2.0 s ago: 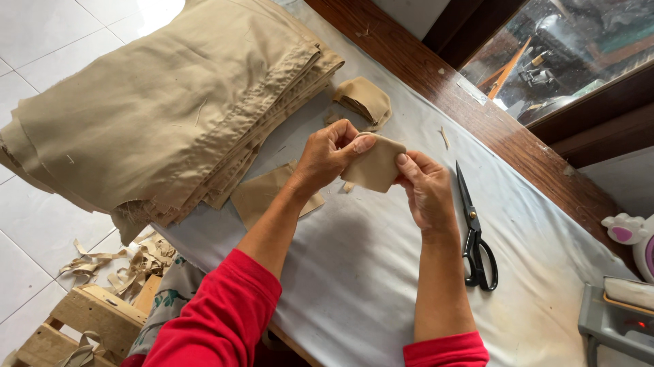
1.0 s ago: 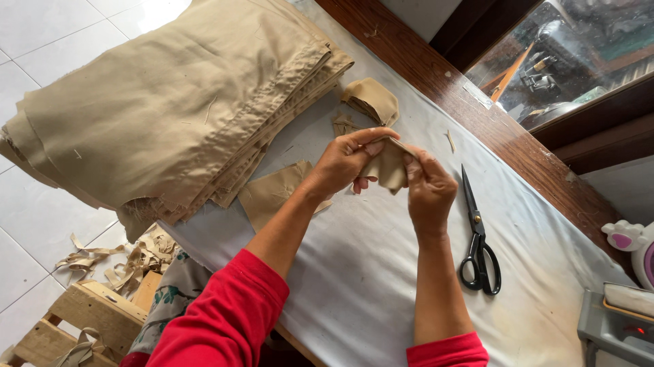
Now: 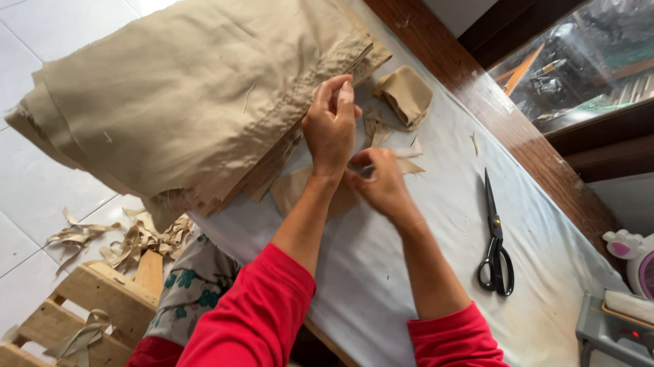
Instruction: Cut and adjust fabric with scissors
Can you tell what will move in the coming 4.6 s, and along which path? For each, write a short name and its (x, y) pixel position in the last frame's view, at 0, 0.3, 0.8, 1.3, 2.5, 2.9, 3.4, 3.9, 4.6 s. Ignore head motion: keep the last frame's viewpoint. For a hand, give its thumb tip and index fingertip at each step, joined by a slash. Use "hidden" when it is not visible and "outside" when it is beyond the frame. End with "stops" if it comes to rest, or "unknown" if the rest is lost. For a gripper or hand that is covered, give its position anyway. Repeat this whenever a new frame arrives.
black tailor's scissors: (496, 234) (496, 234) (496, 234) (493, 228) (456, 178) (508, 187) (398, 195) (394, 198) (394, 198)
beige fabric flap with white lining: (305, 192) (307, 190) (393, 190) (405, 160) (385, 214) (426, 201) (349, 112) (341, 114) (341, 116)
left hand: (348, 88)/(350, 79) (388, 118)/(393, 111) (367, 238)/(381, 176) (397, 141)/(395, 141) (406, 203)/(427, 197) (466, 219)/(450, 188) (369, 121)/(360, 104) (363, 122)/(355, 101) (364, 124)/(355, 107)
right hand: (340, 174)/(352, 163) (345, 194)/(360, 180) (391, 191)/(395, 199) (476, 226)/(491, 218) (415, 204)/(421, 203) (443, 201)/(455, 201) (391, 234)/(376, 227) (396, 238)/(376, 236) (390, 231)/(383, 244)

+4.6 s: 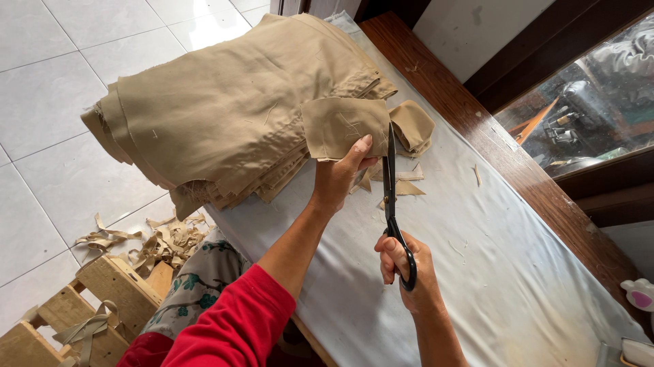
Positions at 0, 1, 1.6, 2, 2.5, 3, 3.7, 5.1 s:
beige fabric flap with white lining: (346, 128) (339, 127) (357, 139) (352, 133) (361, 133) (357, 131) (357, 132) (366, 148)
left hand: (367, 139)/(361, 126) (367, 136)/(361, 127) (384, 151)/(385, 140) (376, 148)/(379, 136) (381, 157)/(383, 137) (374, 157)/(371, 129) (368, 146)/(368, 146) (374, 145)/(374, 145)
right hand: (387, 239)/(380, 254) (374, 243)/(385, 265) (385, 236)/(379, 253) (380, 243)/(380, 257) (392, 243)/(387, 255) (388, 244)/(394, 262) (390, 249)/(387, 253) (390, 248)/(386, 254)

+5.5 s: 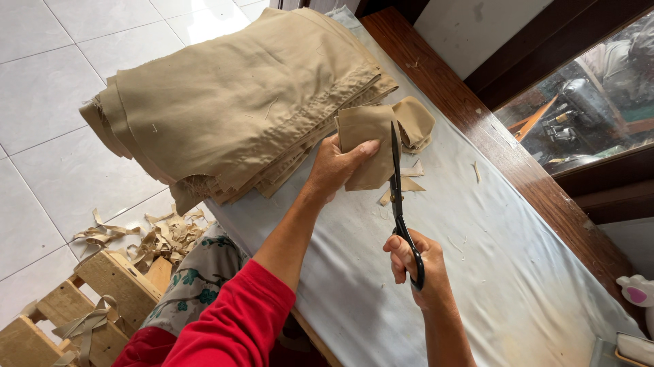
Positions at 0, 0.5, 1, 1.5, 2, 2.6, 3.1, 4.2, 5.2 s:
black tailor's scissors: (399, 207) (392, 208) (397, 209) (395, 208) (397, 210) (407, 220) (404, 225) (407, 222) (421, 218)
beige fabric flap with white lining: (368, 145) (359, 142) (368, 158) (366, 159) (364, 158) (364, 182) (362, 187) (363, 190) (364, 192)
left hand: (376, 143)/(376, 142) (365, 133)/(366, 132) (377, 154)/(377, 156) (377, 156)/(377, 160) (374, 150)/(375, 153) (377, 169)/(379, 175) (379, 185)/(380, 178) (373, 177)/(372, 178) (378, 172)/(378, 172)
right hand: (390, 238)/(390, 254) (387, 243)/(393, 260) (399, 246)/(396, 255) (405, 246)/(395, 256) (402, 247)/(406, 264) (422, 266)/(420, 268) (424, 276)/(418, 265) (417, 266)/(423, 269) (426, 255)/(431, 260)

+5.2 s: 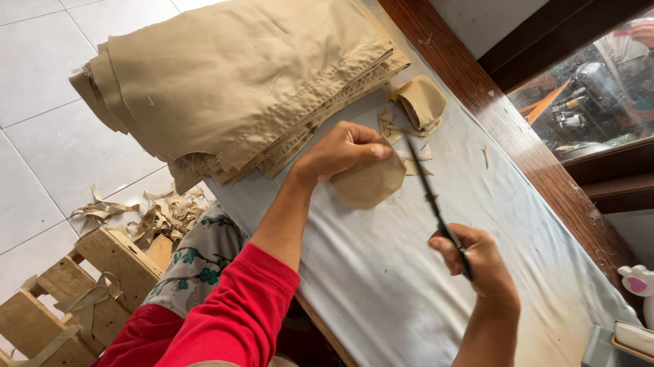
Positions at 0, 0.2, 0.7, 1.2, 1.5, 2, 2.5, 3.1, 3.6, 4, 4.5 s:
black tailor's scissors: (435, 206) (499, 205) (517, 219) (517, 219) (517, 219) (500, 235) (479, 184) (421, 193) (415, 192) (414, 193) (425, 192)
beige fabric flap with white lining: (370, 175) (377, 149) (400, 159) (442, 155) (420, 154) (410, 123) (398, 110) (369, 93) (372, 98) (373, 100) (379, 101)
left hand: (386, 154)/(386, 155) (379, 117)/(357, 139) (395, 131)/(399, 130) (415, 176)/(415, 176) (419, 183)/(418, 167) (392, 139)/(395, 130) (385, 128)/(388, 130) (378, 111)/(381, 106) (378, 116)/(375, 110) (380, 116)/(376, 111) (360, 105)/(369, 104)
right hand: (431, 242)/(435, 247) (476, 229)/(479, 236) (458, 210)/(457, 198) (443, 182)/(446, 184) (424, 186)/(423, 189) (496, 270)/(505, 264) (477, 251)/(460, 226) (407, 247)/(402, 252) (403, 246)/(403, 253) (401, 245)/(408, 257) (413, 242)/(423, 259)

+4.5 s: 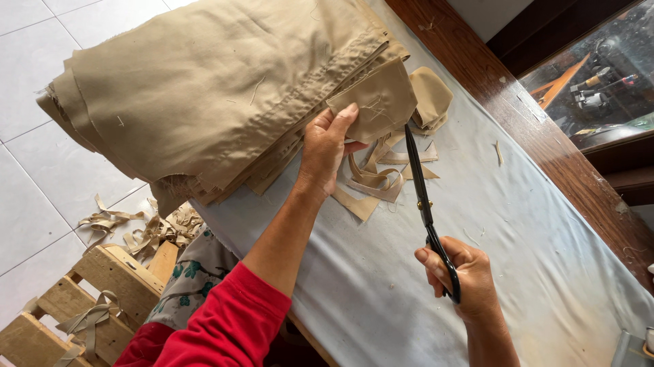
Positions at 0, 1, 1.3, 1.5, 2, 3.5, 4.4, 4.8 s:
black tailor's scissors: (426, 214) (402, 219) (408, 216) (411, 215) (402, 218) (443, 204) (438, 219) (427, 219)
beige fabric flap with white lining: (374, 101) (371, 93) (374, 91) (367, 91) (368, 90) (377, 101) (390, 141) (388, 136)
left hand: (353, 107)/(363, 104) (358, 107)/(361, 103) (360, 111)/(362, 107) (361, 111)/(359, 106) (363, 112)/(360, 108) (369, 118)/(366, 110) (387, 135)/(382, 112) (377, 115)/(384, 120)
right hand: (419, 253)/(430, 272) (397, 257)/(410, 270) (404, 252)/(420, 274) (405, 253)/(417, 264) (401, 255)/(410, 268) (433, 242)/(436, 246) (449, 264)/(442, 263) (434, 261)/(431, 263)

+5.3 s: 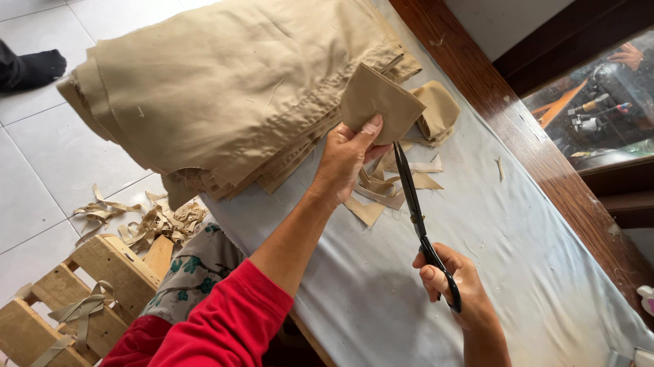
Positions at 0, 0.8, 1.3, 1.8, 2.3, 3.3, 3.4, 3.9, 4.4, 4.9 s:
black tailor's scissors: (419, 224) (421, 226) (492, 226) (508, 247) (525, 268) stops
beige fabric flap with white lining: (380, 105) (382, 108) (386, 112) (408, 141) (401, 160) (411, 162) (408, 161) (390, 161) (402, 159) (409, 186)
left hand: (378, 120)/(385, 113) (379, 120)/(387, 117) (386, 124)/(383, 109) (405, 155)/(408, 151) (386, 157)/(390, 161) (401, 153)/(408, 139) (398, 153)/(398, 122) (391, 147)/(391, 163) (414, 155)/(407, 154) (423, 174)/(418, 174)
right hand: (421, 270)/(417, 270) (416, 263)/(428, 279) (479, 265)/(484, 261) (492, 197)/(485, 187) (431, 164)/(422, 160) (415, 166)/(413, 163) (417, 165)/(415, 161) (396, 169)/(392, 168) (413, 158)/(418, 159) (429, 160)/(409, 153)

